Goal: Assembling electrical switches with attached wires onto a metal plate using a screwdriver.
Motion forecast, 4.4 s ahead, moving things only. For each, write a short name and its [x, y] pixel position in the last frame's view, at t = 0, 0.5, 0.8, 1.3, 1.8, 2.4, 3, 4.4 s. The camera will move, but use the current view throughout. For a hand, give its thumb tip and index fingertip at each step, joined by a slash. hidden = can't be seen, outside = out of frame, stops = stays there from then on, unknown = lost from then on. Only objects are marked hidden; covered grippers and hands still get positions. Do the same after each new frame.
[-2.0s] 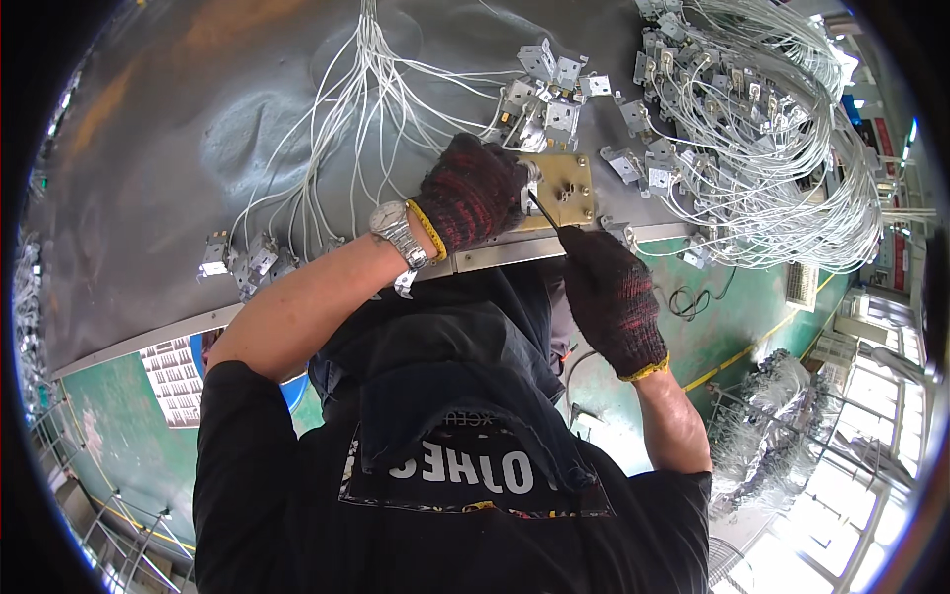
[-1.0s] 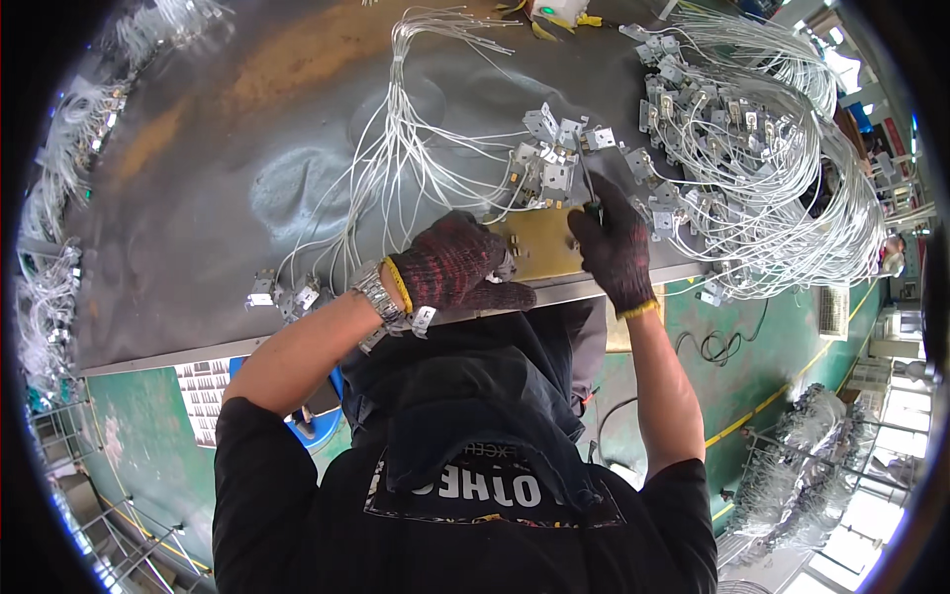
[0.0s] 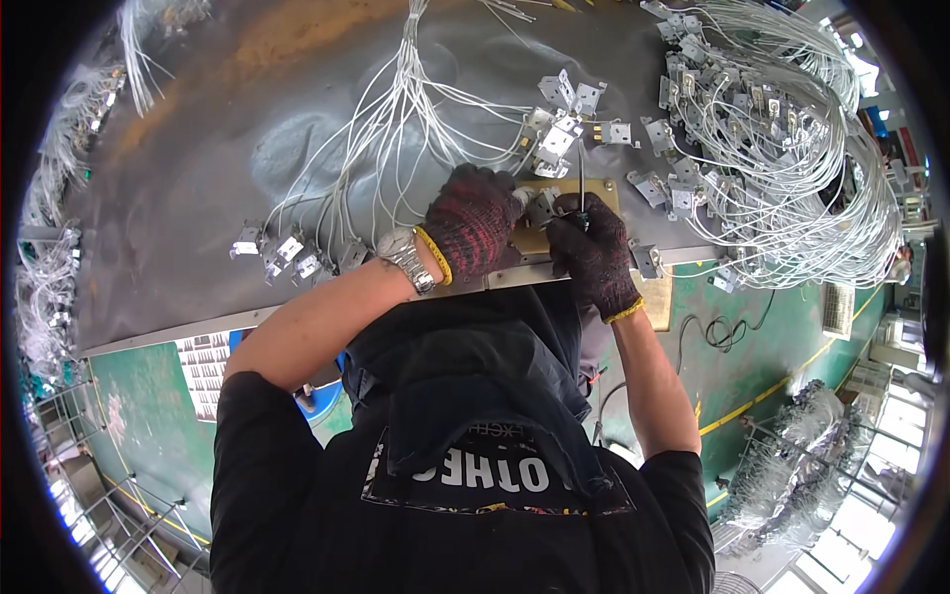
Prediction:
screwdriver: [582, 199] [566, 219] [569, 225] [576, 239] [570, 233] [585, 225] [496, 133] [597, 106]
wired switch with metal bracket: [540, 208] [543, 212] [551, 201] [551, 211] [554, 209] [552, 211] [513, 251] hidden
left hand: [510, 254]/[517, 198] [520, 246]/[524, 195] [536, 229]/[542, 193] [538, 235]/[549, 198] [542, 229]/[551, 199] [545, 236]/[543, 200] [525, 298]/[498, 249] [524, 226]/[497, 156]
right hand: [552, 229]/[555, 214] [539, 253]/[539, 231] [552, 256]/[549, 225] [602, 278]/[593, 245] [595, 276]/[586, 246] [597, 270]/[593, 239] [503, 148]/[502, 124] [572, 139]/[573, 99]

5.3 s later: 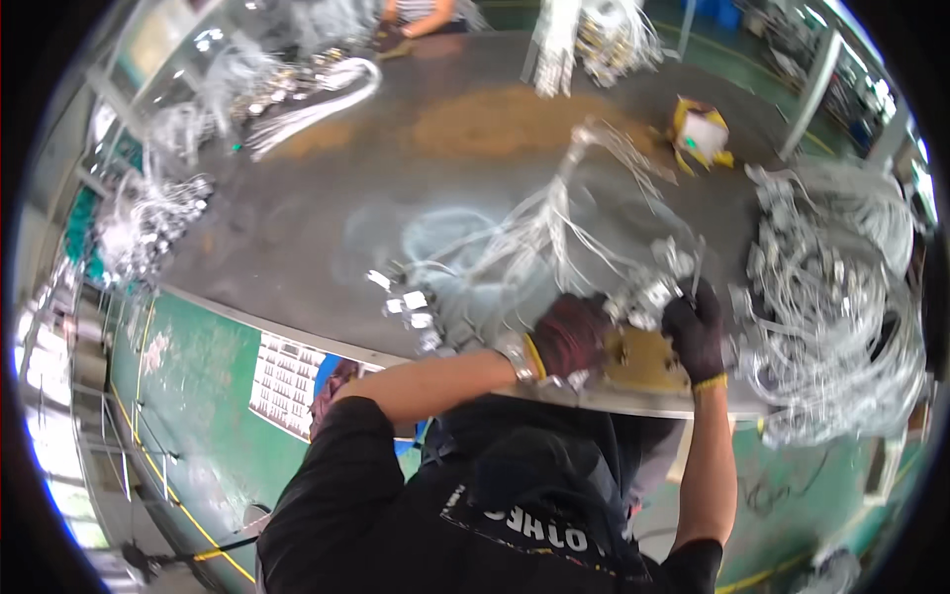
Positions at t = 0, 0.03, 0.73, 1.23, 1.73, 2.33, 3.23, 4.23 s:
screwdriver: [695, 282] [692, 279] [662, 336] [656, 359] [650, 354] [665, 355] [660, 378] [653, 369]
wired switch with metal bracket: hidden hidden [637, 338] [641, 342] [642, 349] [646, 350] [648, 361] [641, 352]
left hand: [599, 360]/[599, 320] [599, 358]/[597, 316] [608, 367]/[618, 330] [623, 352]/[632, 331] [634, 350]/[629, 334] [632, 361]/[634, 339] [634, 359]/[638, 346] [623, 362]/[643, 335]
right hand: [675, 301]/[676, 286] [670, 303]/[673, 289] [639, 356]/[646, 352] [636, 376]/[644, 371] [637, 372]/[639, 362] [660, 397]/[662, 367] [671, 409]/[671, 385] [670, 405]/[666, 376]

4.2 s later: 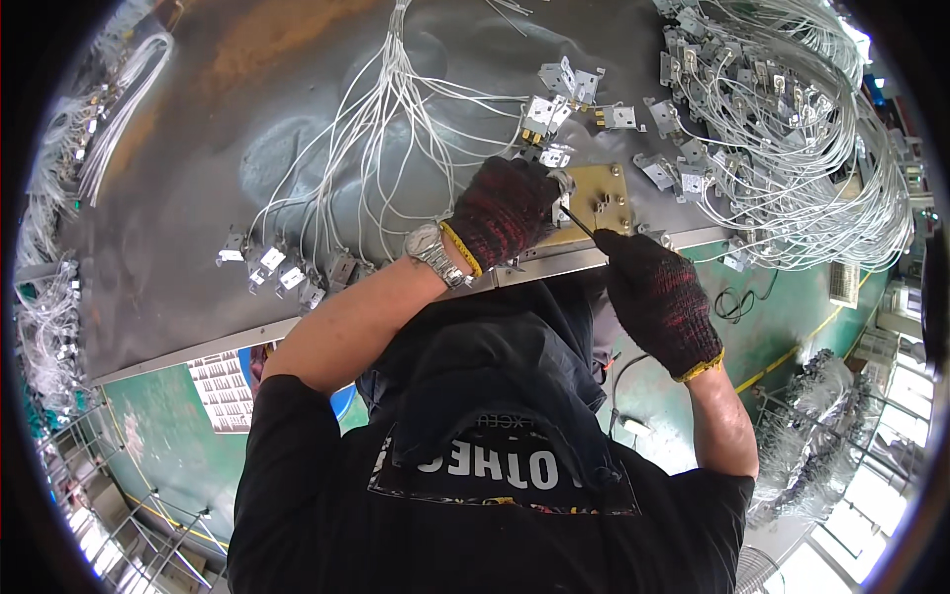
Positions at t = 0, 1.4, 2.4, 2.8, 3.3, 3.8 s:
screwdriver: [583, 229] [529, 119] [575, 108] [558, 151] [583, 175] [584, 176]
wired switch with metal bracket: [561, 205] [517, 236] hidden hidden hidden hidden
wired switch with metal bracket: hidden hidden [540, 156] [522, 162] [532, 183] [540, 188]
left hand: [542, 221]/[558, 185] [535, 274]/[515, 243] [514, 243]/[494, 179] [519, 199]/[490, 168] [516, 235]/[499, 186] [518, 227]/[500, 193]
right hand: [618, 269]/[603, 234] [530, 165]/[535, 141] [567, 134]/[571, 119] [531, 190]/[535, 190] [559, 197]/[543, 202] [552, 205]/[556, 202]

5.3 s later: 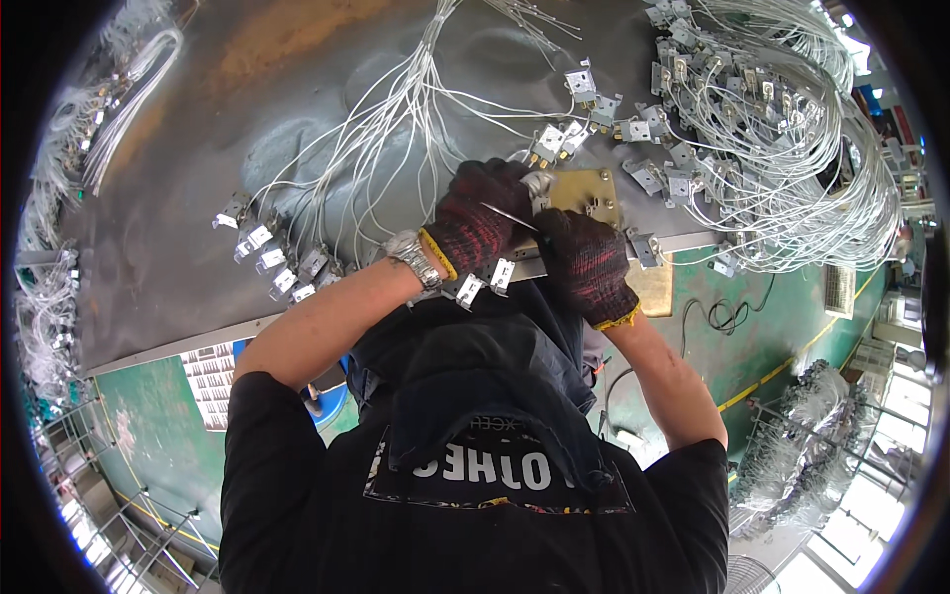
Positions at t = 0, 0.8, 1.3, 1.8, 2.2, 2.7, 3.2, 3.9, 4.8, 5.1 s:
screwdriver: [522, 224] [577, 232] [578, 235] [575, 231] [583, 245] [592, 214] [555, 133] [555, 169] [582, 193] [577, 183]
wired switch with metal bracket: [539, 198] [551, 212] [556, 213] [555, 206] [558, 212] [526, 217] hidden hidden hidden hidden
left hand: [536, 221]/[537, 186] [542, 226]/[551, 193] [539, 228]/[553, 193] [545, 224]/[545, 196] [553, 226]/[542, 197] [544, 258]/[506, 214] [488, 240]/[489, 223] [514, 238]/[487, 213] [512, 247]/[512, 197] [508, 235]/[506, 194]
right hand: [541, 235]/[543, 224] [608, 270]/[596, 240] [606, 272]/[595, 245] [599, 264]/[591, 240] [594, 281]/[597, 256] [576, 247]/[580, 234] [555, 166]/[557, 136] [542, 183]/[541, 181] [550, 222]/[561, 213] [548, 214]/[557, 206]

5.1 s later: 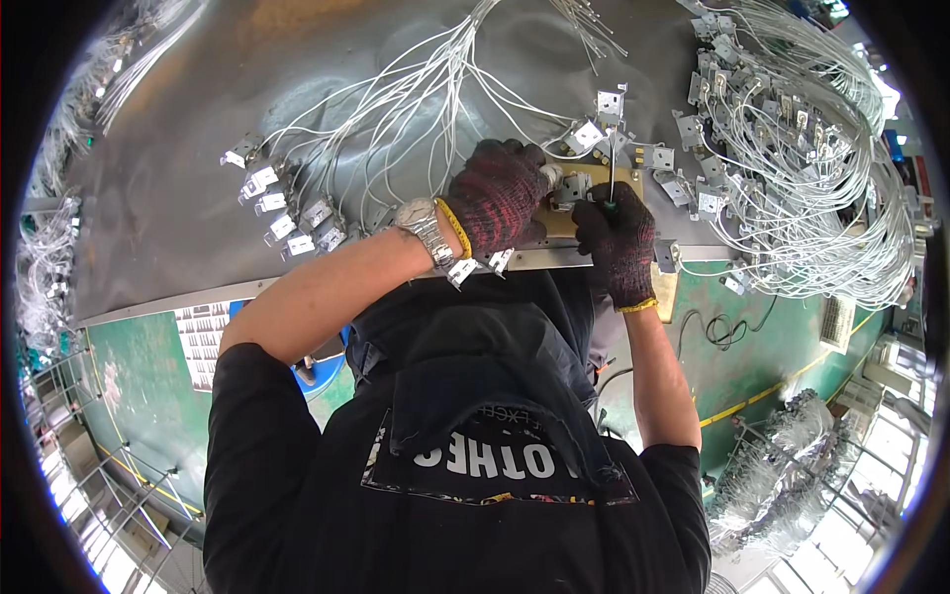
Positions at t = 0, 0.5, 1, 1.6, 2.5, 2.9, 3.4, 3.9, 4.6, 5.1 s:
screwdriver: [612, 183] [603, 190] [585, 206] [603, 230] [611, 236] [582, 236] [574, 246] [583, 200] [595, 137] [619, 179]
wired switch with metal bracket: [573, 189] [574, 192] [576, 201] [580, 203] [581, 200] [545, 205] [541, 199] hidden hidden hidden
wired switch with metal bracket: hidden hidden hidden hidden hidden hidden hidden hidden [575, 160] [578, 188]
left hand: [536, 224]/[540, 183] [541, 239]/[548, 184] [558, 232]/[568, 189] [569, 216]/[581, 186] [564, 220]/[577, 187] [544, 233]/[553, 183] [531, 222]/[546, 181] [541, 247]/[510, 197] [513, 212]/[499, 182] [531, 215]/[531, 182]
right hand: [580, 208]/[589, 202] [578, 212]/[588, 207] [570, 229]/[582, 216] [628, 274]/[620, 244] [625, 268]/[623, 235] [592, 271]/[593, 246] [577, 274]/[579, 256] [605, 204]/[601, 181] [584, 175]/[595, 165] [588, 200]/[597, 193]

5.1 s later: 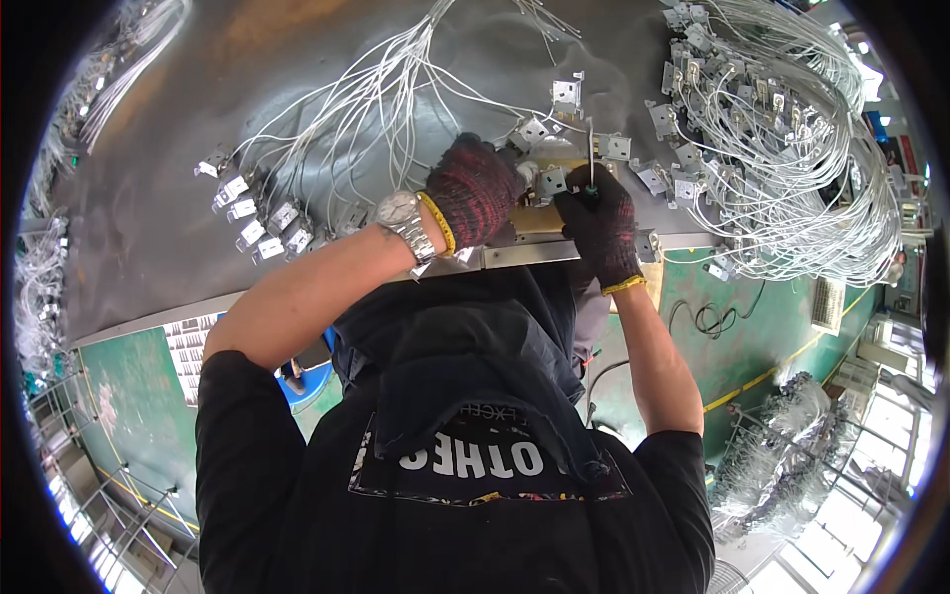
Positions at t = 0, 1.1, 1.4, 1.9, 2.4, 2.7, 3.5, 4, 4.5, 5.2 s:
screwdriver: [591, 169] [592, 223] [588, 232] [585, 231] [581, 223] [581, 222] [568, 162] [552, 117] [556, 119] [573, 127]
wired switch with metal bracket: [549, 181] [556, 204] [560, 200] [558, 202] [559, 198] [558, 195] hidden hidden hidden hidden
left hand: [503, 211]/[502, 178] [544, 226]/[544, 183] [543, 215]/[545, 185] [537, 216]/[548, 189] [541, 214]/[551, 183] [541, 214]/[548, 184] [518, 239]/[480, 218] [500, 211]/[484, 146] [507, 208]/[490, 138] [508, 210]/[502, 158]
right hand: [560, 193]/[569, 185] [610, 261]/[602, 231] [614, 269]/[605, 239] [609, 267]/[600, 241] [602, 258]/[595, 232] [602, 256]/[596, 231] [549, 192]/[554, 171] [527, 145]/[532, 129] [544, 142]/[551, 119] [556, 160]/[558, 141]

